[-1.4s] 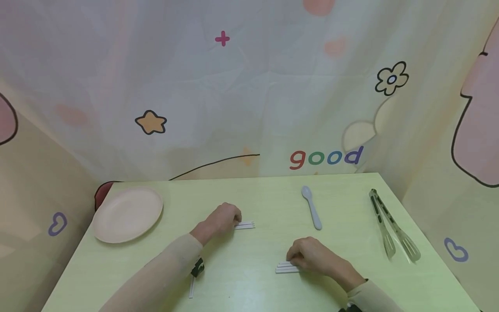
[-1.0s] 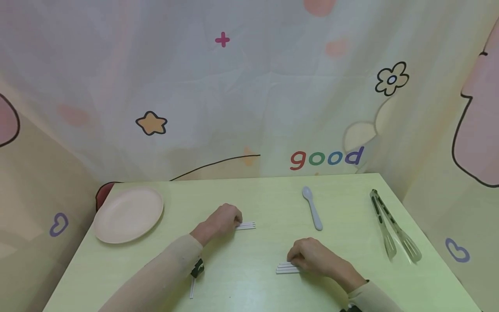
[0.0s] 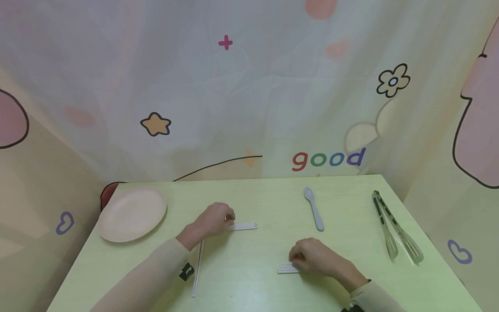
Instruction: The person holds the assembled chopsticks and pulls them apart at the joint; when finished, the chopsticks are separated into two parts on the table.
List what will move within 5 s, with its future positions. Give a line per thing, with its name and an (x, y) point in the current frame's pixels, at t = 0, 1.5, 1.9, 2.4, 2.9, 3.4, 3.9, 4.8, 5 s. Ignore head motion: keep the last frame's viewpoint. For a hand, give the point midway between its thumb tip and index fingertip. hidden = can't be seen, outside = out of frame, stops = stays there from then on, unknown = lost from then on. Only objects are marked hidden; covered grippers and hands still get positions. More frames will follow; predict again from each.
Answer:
white chopstick half: (196, 281) (196, 281) (196, 281) (196, 281) (194, 284) (194, 281) (193, 269) stops
left hand: (237, 217) (205, 252) (206, 258) (205, 260) (207, 260) (208, 261) (198, 262) (195, 264) (194, 264)

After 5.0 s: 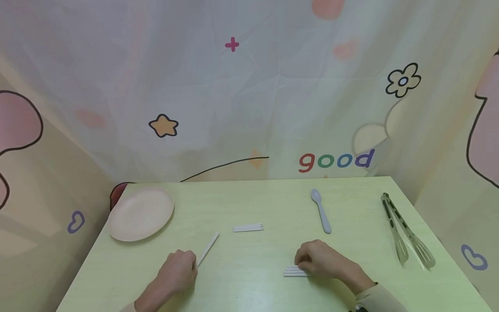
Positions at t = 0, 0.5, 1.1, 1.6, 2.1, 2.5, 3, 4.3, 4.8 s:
white chopstick half: (197, 266) (196, 258) (197, 247) (203, 240) (213, 231) (219, 230) (231, 227) (250, 229) (251, 231)
white chopstick half: (210, 246) (210, 239) (212, 231) (222, 227) (236, 226) (245, 227) (257, 226) (268, 229) (267, 229)
left hand: (200, 264) (198, 255) (199, 247) (208, 236) (216, 227) (225, 225) (233, 222) (252, 226) (249, 228)
right hand: (296, 259) (296, 259) (296, 259) (297, 259) (295, 245) (290, 234) (287, 228) (274, 226) (274, 224)

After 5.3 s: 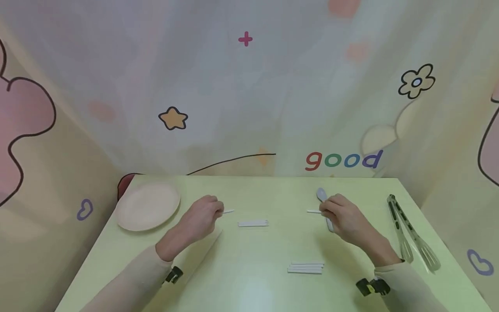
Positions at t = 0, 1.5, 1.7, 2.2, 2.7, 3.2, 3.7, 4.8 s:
white chopstick half: (226, 211) (238, 216) (238, 216) (238, 214) (243, 212) (249, 212) (254, 214) (260, 216)
white chopstick half: (316, 211) (301, 227) (300, 229) (302, 235) (301, 241) (301, 250) (300, 256) (298, 260)
left hand: (225, 211) (238, 214) (238, 214) (235, 214) (241, 211) (248, 210) (251, 212) (258, 213)
right hand: (316, 210) (305, 224) (304, 226) (305, 232) (305, 237) (306, 244) (304, 250) (302, 253)

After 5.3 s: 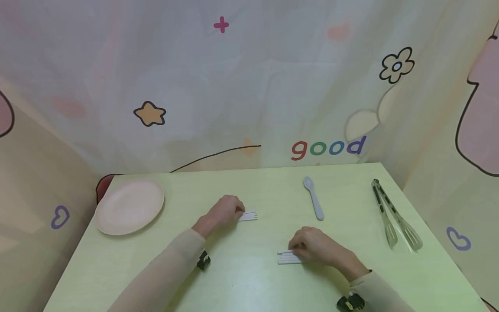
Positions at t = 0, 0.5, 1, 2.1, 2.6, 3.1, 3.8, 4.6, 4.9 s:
white chopstick half: (180, 276) (180, 276) (180, 276) (180, 276) (180, 276) (183, 271) (181, 268) (185, 266) (185, 259)
white chopstick half: (201, 242) (201, 242) (201, 242) (201, 242) (201, 242) (199, 242) (203, 246) (206, 243) (211, 237)
left hand: (247, 209) (246, 209) (240, 209) (198, 243) (198, 259) (196, 261) (192, 260) (193, 256) (194, 247)

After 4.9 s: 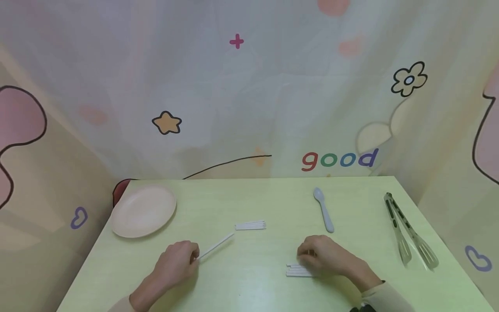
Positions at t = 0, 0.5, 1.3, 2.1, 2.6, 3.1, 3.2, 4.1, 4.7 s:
white chopstick half: (198, 259) (203, 248) (225, 240) (245, 238) (251, 231) (211, 212) (217, 213) (231, 212) (240, 211)
white chopstick half: (220, 244) (229, 235) (254, 233) (263, 235) (267, 229) (310, 215) (302, 217) (301, 230) (298, 241)
left hand: (203, 253) (210, 242) (228, 235) (245, 232) (249, 228) (212, 214) (216, 214) (232, 212) (239, 210)
right hand: (298, 251) (293, 234) (278, 227) (268, 230) (272, 223) (311, 213) (306, 215) (302, 227) (299, 236)

